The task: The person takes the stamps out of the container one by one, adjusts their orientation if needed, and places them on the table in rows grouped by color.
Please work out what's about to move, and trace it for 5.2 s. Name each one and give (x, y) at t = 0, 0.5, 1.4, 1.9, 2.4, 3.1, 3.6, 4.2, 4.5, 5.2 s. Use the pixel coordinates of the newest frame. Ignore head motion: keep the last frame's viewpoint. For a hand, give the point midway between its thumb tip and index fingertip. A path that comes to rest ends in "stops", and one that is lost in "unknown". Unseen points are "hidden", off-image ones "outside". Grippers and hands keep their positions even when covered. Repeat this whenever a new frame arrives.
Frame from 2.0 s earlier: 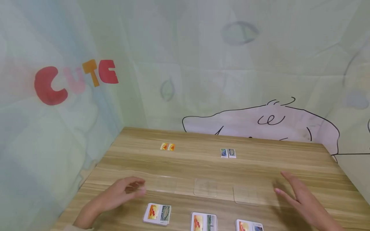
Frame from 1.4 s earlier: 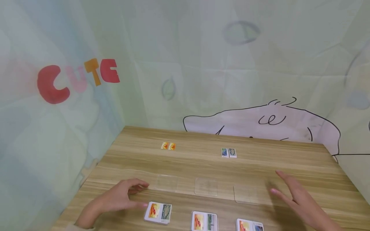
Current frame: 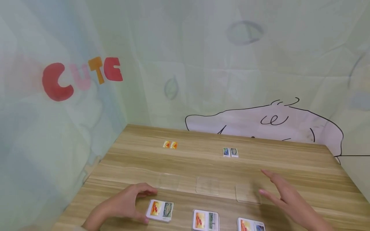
right hand: (252, 178) (247, 177) (235, 181) (230, 180) (226, 178) (218, 176) (213, 175) (204, 176) (198, 178) (191, 181)

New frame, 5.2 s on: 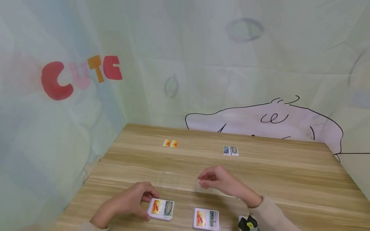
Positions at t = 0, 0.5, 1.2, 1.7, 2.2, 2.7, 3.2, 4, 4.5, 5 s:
right hand: (192, 180) (187, 181) (181, 182) (174, 186) (170, 189) (167, 193) (164, 196) (162, 202) stops

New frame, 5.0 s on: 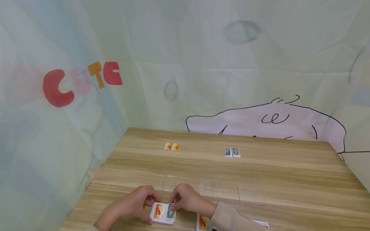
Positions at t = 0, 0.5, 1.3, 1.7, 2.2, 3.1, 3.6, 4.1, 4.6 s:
gray-green stamp with oval picture: (171, 212) (171, 211) (172, 210) (172, 209) (172, 209) (172, 208) (173, 205) (176, 201) (178, 198)
right hand: (164, 206) (165, 205) (164, 204) (165, 203) (166, 202) (166, 199) (167, 197) (170, 193) (173, 189)

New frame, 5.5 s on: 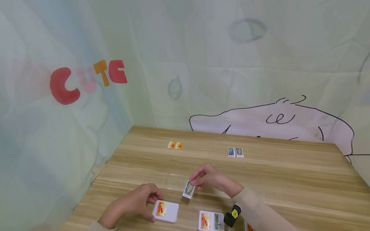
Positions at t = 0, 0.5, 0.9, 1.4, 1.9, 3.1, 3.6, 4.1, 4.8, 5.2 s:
gray-green stamp with oval picture: (189, 189) (193, 185) (196, 182) (200, 179) (204, 176) (220, 169) (226, 168) (231, 167) (236, 166) (239, 165)
right hand: (184, 181) (188, 177) (192, 174) (196, 172) (199, 169) (215, 163) (220, 162) (225, 162) (229, 161) (233, 160)

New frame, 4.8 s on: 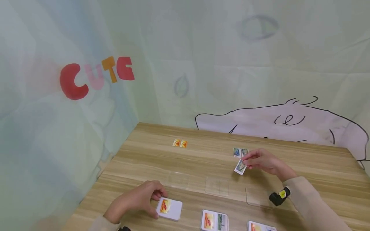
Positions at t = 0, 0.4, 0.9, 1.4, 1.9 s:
gray-green stamp with oval picture: (241, 167) (245, 166) (249, 165) (254, 163) (258, 161)
right hand: (235, 161) (238, 160) (243, 159) (246, 157) (250, 156)

